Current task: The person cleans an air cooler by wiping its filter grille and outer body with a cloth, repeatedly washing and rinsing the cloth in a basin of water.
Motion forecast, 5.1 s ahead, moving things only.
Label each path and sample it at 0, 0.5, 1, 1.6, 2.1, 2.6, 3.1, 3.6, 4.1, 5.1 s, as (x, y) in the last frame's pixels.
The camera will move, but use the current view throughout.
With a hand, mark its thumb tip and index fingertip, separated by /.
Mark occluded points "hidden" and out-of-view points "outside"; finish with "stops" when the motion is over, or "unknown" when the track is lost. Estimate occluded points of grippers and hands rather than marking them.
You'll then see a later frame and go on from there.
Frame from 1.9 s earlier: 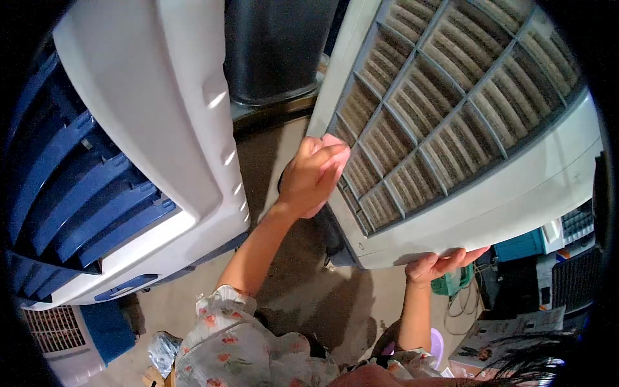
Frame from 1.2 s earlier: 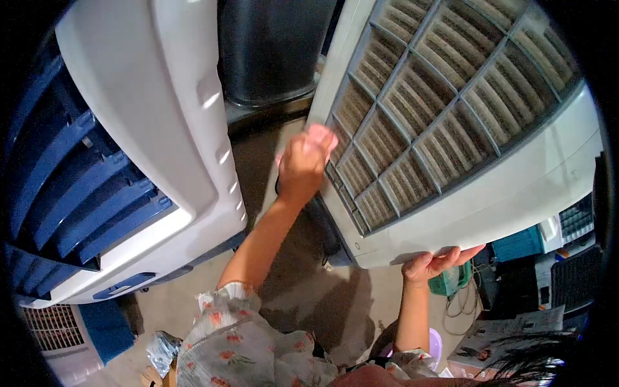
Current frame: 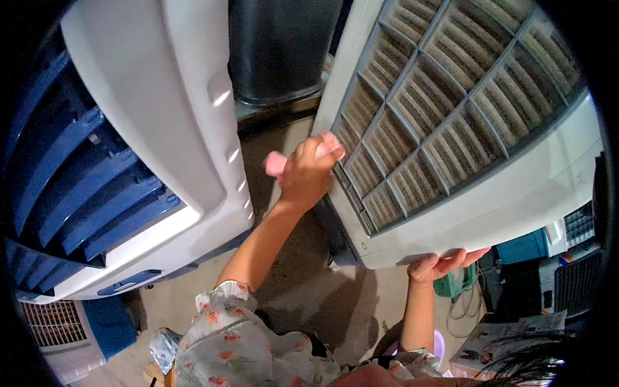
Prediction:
pink cloth: (317, 153) (322, 161) (323, 160) (328, 196) (311, 129) (347, 126) (351, 109) (358, 120) (343, 130) (326, 146)
left hand: (334, 160)/(341, 147) (329, 171)/(333, 162) (326, 158)/(331, 145) (316, 172)/(313, 152) (315, 114)/(291, 104) (343, 136)/(347, 99) (357, 116)/(354, 88) (355, 124)/(363, 90) (332, 137)/(349, 107) (314, 121)/(309, 104)

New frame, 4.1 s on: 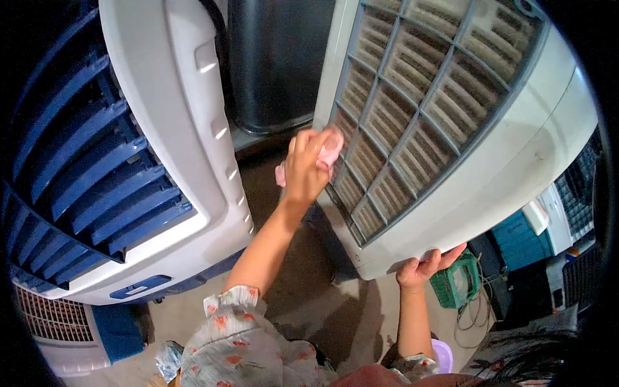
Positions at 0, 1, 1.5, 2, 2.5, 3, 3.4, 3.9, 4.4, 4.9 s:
pink cloth: (326, 152) (313, 167) (335, 139) (339, 138) (334, 93) (376, 295) (446, 348) (419, 371) (428, 368) (420, 374)
left hand: (318, 159)/(329, 132) (301, 146)/(298, 132) (338, 136)/(329, 117) (340, 126)/(333, 104) (332, 103)/(340, 70) (371, 273)/(375, 253) (456, 334)/(456, 331) (420, 371)/(425, 362) (424, 379)/(431, 375) (413, 370)/(416, 363)

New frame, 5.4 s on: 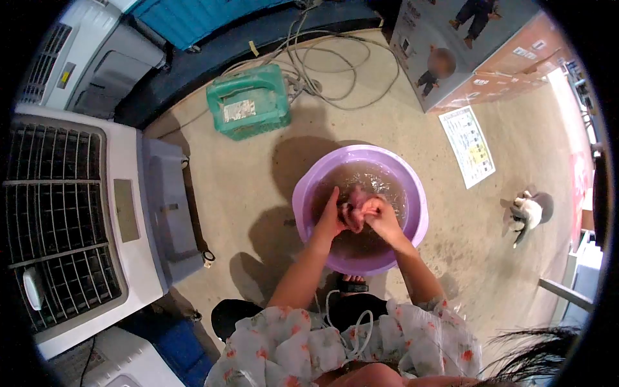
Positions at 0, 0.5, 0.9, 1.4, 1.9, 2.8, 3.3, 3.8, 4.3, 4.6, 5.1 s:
pink cloth: (358, 208) (361, 205) (359, 208) (352, 212) (362, 217) (356, 205) (344, 201) (360, 200) (360, 213) (367, 222) (362, 215)
left hand: (337, 190)/(352, 192) (353, 195)/(365, 197) (348, 211)/(337, 195) (332, 187)/(356, 191) (357, 196)/(356, 193) (356, 202)/(365, 197) (346, 206)/(339, 194) (335, 211)/(325, 203) (344, 206)/(358, 211) (350, 207)/(359, 211) (357, 210)/(369, 207)
right hand: (368, 218)/(361, 210) (357, 204)/(360, 195) (370, 211)/(376, 197) (351, 214)/(354, 202) (357, 198)/(363, 197) (352, 202)/(357, 199) (369, 222)/(375, 201) (385, 207)/(387, 185) (371, 224)/(365, 215) (382, 227)/(375, 205) (355, 212)/(359, 195)

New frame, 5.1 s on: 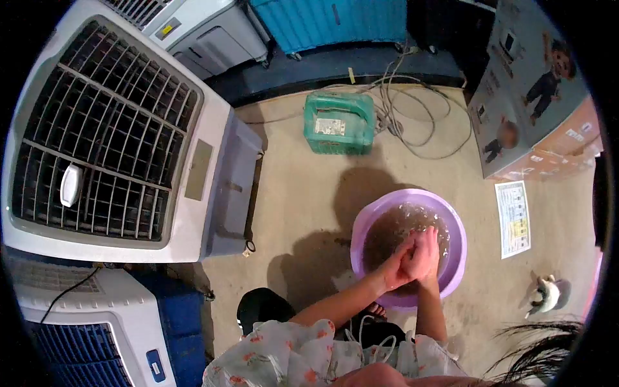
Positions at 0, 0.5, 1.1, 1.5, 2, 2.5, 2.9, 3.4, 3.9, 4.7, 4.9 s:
pink cloth: (414, 250) (412, 247) (415, 257) (415, 258) (420, 258) (418, 258) (431, 259) (413, 258) (428, 264) (410, 245) (411, 244)
left hand: (412, 244)/(422, 244) (412, 260)/(410, 252) (421, 275)/(409, 248) (406, 262)/(408, 263) (417, 263)/(415, 258) (416, 264)/(417, 247) (418, 263)/(436, 271) (428, 275)/(426, 261) (422, 268)/(433, 266) (422, 268)/(416, 266) (414, 261)/(415, 272)
right hand: (410, 245)/(418, 231) (414, 248)/(418, 238) (414, 239)/(417, 239) (413, 243)/(413, 234) (414, 239)/(418, 239) (409, 236)/(410, 239) (437, 231)/(430, 231) (408, 230)/(410, 230) (441, 236)/(432, 237) (406, 235)/(402, 229) (414, 232)/(405, 229)

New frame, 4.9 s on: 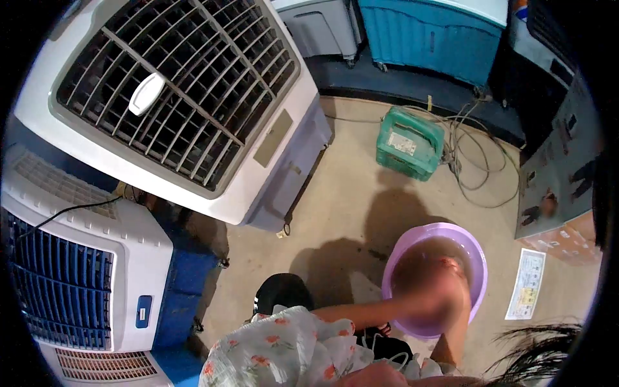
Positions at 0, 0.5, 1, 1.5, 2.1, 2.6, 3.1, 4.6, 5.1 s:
pink cloth: (444, 274) (458, 278) (446, 277) (447, 283) (461, 277) (458, 266) (356, 231) (283, 221) (228, 249)
left hand: (441, 291)/(438, 302) (454, 294)/(456, 300) (447, 300)/(449, 289) (449, 294)/(448, 302) (457, 295)/(464, 283) (448, 273)/(441, 269) (320, 212)/(331, 208) (258, 230)/(255, 221) (211, 246)/(217, 243)
right hand: (451, 264)/(443, 259) (476, 262)/(465, 261) (443, 262)/(439, 273) (462, 261)/(451, 262) (456, 278)/(449, 270) (462, 279)/(459, 266) (412, 254)/(410, 229) (293, 234)/(287, 222) (227, 244)/(234, 241)

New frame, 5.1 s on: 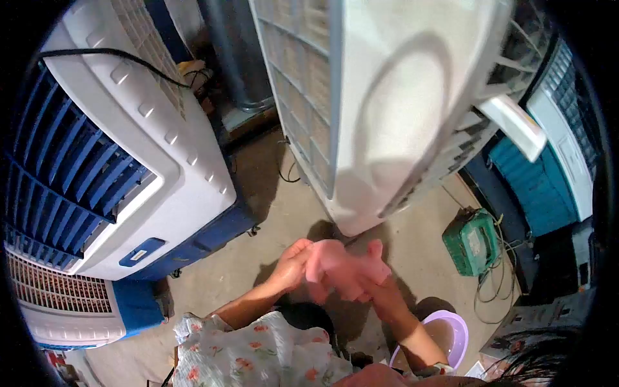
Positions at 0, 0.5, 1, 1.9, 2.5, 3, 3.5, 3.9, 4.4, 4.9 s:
pink cloth: (343, 269) (280, 249) (280, 243) (282, 157) (315, 156) (288, 176) (315, 142) (314, 141) (312, 164) (308, 183)
left hand: (311, 246)/(316, 244) (266, 260)/(274, 231) (272, 234)/(278, 206) (287, 167)/(267, 142) (312, 164)/(314, 143) (282, 160)/(281, 134) (312, 151)/(308, 122) (320, 156)/(320, 140) (311, 175)/(306, 152) (310, 197)/(306, 175)
right hand: (366, 275)/(359, 267) (311, 263)/(323, 225) (294, 241)/(300, 226) (342, 219)/(339, 203) (358, 220)/(352, 217) (352, 224)/(347, 218) (351, 223)/(346, 215) (358, 226)/(360, 215) (356, 175)/(371, 165) (360, 176)/(372, 163)

